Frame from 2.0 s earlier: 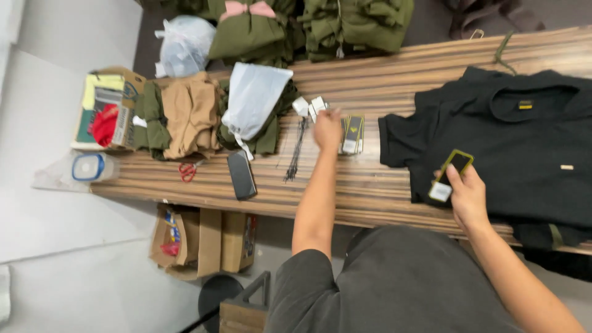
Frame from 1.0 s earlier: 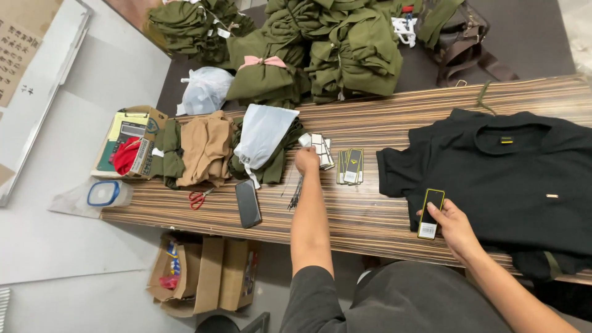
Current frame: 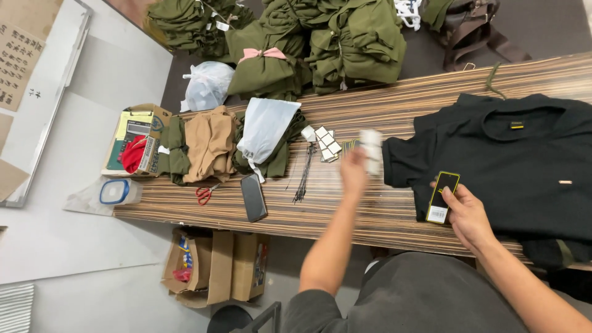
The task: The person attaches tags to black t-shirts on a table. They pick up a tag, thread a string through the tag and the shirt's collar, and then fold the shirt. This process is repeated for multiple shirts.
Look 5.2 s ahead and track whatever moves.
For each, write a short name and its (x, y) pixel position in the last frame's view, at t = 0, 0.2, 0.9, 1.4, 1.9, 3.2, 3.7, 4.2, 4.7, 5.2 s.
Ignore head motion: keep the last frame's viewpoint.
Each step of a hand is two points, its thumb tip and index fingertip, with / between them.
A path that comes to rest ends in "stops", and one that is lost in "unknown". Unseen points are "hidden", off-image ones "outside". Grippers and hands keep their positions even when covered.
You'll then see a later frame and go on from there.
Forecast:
black hang tag with yellow border: (443, 197) (447, 199) (436, 218) (435, 223) (471, 218) outside outside outside outside (572, 216)
white label card: (371, 152) (434, 195) hidden hidden hidden hidden hidden hidden hidden hidden
thin black tag string: hidden hidden hidden (274, 184) (437, 175) hidden outside outside outside (584, 187)
left hand: (365, 157)/(367, 156) (432, 201)/(434, 197) (290, 180)/(286, 182) (277, 183)/(277, 183) (435, 183)/(440, 169) outside/(587, 157) outside outside outside (582, 194)/(590, 183)
right hand: (445, 191)/(438, 185) (445, 193)/(445, 183) (432, 210)/(434, 210) (435, 214)/(435, 214) (468, 209)/(474, 181) outside outside outside outside (589, 195)/(562, 187)

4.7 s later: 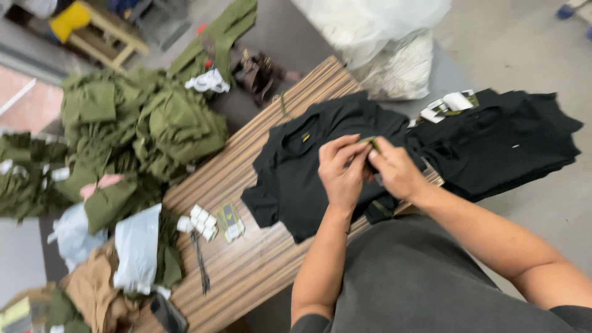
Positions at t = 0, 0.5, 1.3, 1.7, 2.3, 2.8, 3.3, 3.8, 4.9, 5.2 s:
black hang tag with yellow border: (372, 155) (364, 180) (336, 165) (332, 168) (325, 159) (330, 162) (333, 160) (330, 161) (333, 166) (335, 166)
thin black tag string: (359, 151) (355, 158) (327, 161) (319, 155) (310, 147) (309, 142) (313, 138) (308, 141) stops
left hand: (367, 148)/(364, 144) (355, 164)/(352, 156) (321, 171)/(315, 166) (297, 170)/(294, 166) (301, 149)/(296, 150) (303, 146)/(302, 142) (308, 138)/(307, 138) (302, 144)/(303, 143) (300, 149)/(301, 145) (303, 150)/(302, 146)
right hand: (368, 155)/(362, 154) (360, 162)/(348, 163) (337, 148)/(338, 156) (335, 151)/(336, 157) (318, 146)/(320, 144) (318, 139)/(320, 140) (315, 136)/(322, 137) (312, 136)/(318, 130) (312, 139)/(317, 133) (312, 141)/(317, 136)

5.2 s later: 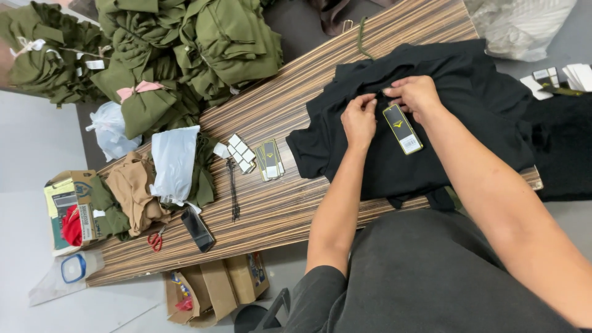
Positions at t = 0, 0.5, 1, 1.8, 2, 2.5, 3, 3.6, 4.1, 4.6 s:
thin black tag string: (381, 96) (379, 95) (381, 97) (383, 98) (381, 98) (379, 97) (378, 99) (380, 97) (390, 86) (395, 87)
left hand: (373, 101)/(373, 97) (373, 100)/(372, 95) (373, 101)/(373, 96) (375, 103)/(369, 97) (373, 102)/(368, 98) (371, 104)/(366, 99) (372, 100)/(368, 96) (375, 99)/(372, 94) (391, 82)/(391, 81) (402, 84)/(398, 84)
right hand: (385, 92)/(393, 86) (384, 91)/(391, 86) (385, 91)/(390, 87) (385, 81)/(388, 94) (384, 81)/(387, 96) (379, 85)/(384, 94) (378, 84)/(382, 94) (378, 91)/(388, 99) (379, 91)/(384, 95) (384, 91)/(385, 91)

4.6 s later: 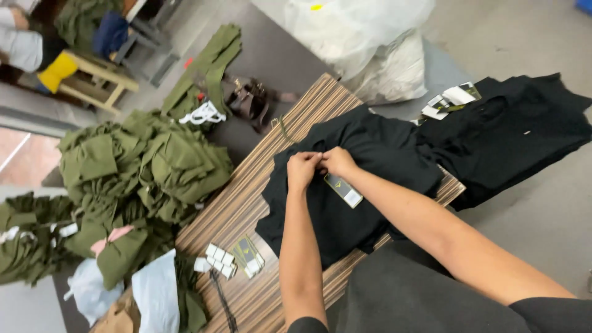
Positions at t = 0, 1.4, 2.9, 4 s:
left hand: (322, 155)/(321, 155) (317, 159)/(314, 157) (326, 164)/(323, 163) (313, 255)/(313, 259)
right hand: (316, 162)/(317, 162) (321, 165)/(319, 154) (326, 167)/(323, 159) (431, 164)/(433, 165)

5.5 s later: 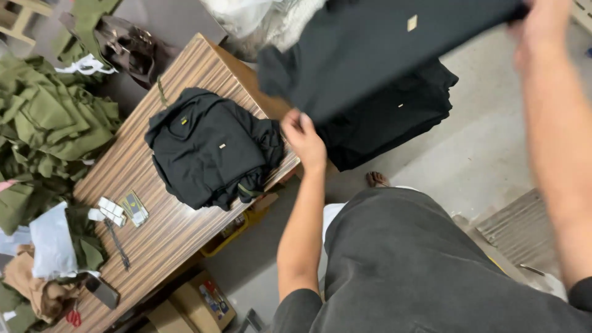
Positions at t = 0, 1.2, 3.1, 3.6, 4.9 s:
black t-shirt: (384, 46) (372, 116) stops
black t-shirt: (208, 148) (198, 153) (132, 157) (218, 178) (224, 180)
pile of black t-shirts: (227, 176) (220, 173) (190, 124) stops
left hand: (304, 117)/(298, 114) (203, 197)/(180, 195) (98, 225)/(100, 207) (195, 180)/(178, 170) (150, 207)/(141, 213)

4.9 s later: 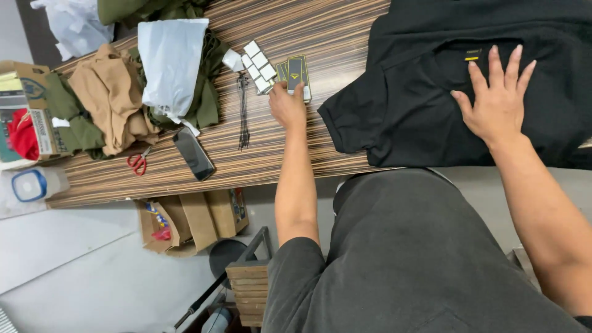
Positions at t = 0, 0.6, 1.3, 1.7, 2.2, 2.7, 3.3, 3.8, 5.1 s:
black hang tag with yellow border: (296, 78) (315, 82) (452, 112) (460, 108) (438, 107) (455, 109) (447, 122) (451, 123) (546, 140)
white label card: (260, 61) (260, 61) (258, 61) (299, 56) (415, 93) hidden hidden hidden hidden
thin black tag string: hidden hidden hidden hidden hidden hidden (248, 116) (209, 122) (495, 124)
left hand: (303, 83)/(285, 85) (312, 86)/(313, 88) (265, 66)/(256, 73) (294, 73)/(296, 72) (400, 103)/(396, 102) (301, 107)/(300, 106) (246, 117)/(245, 120) (216, 116)/(214, 116) (492, 128)/(490, 121)
right hand: (451, 88)/(471, 62) (419, 105)/(421, 88) (452, 98)/(449, 101) (459, 95)/(454, 91) (438, 91)/(434, 80) (457, 93)/(460, 90) (449, 106)/(452, 104) (446, 106)/(445, 104) (500, 133)/(503, 122)

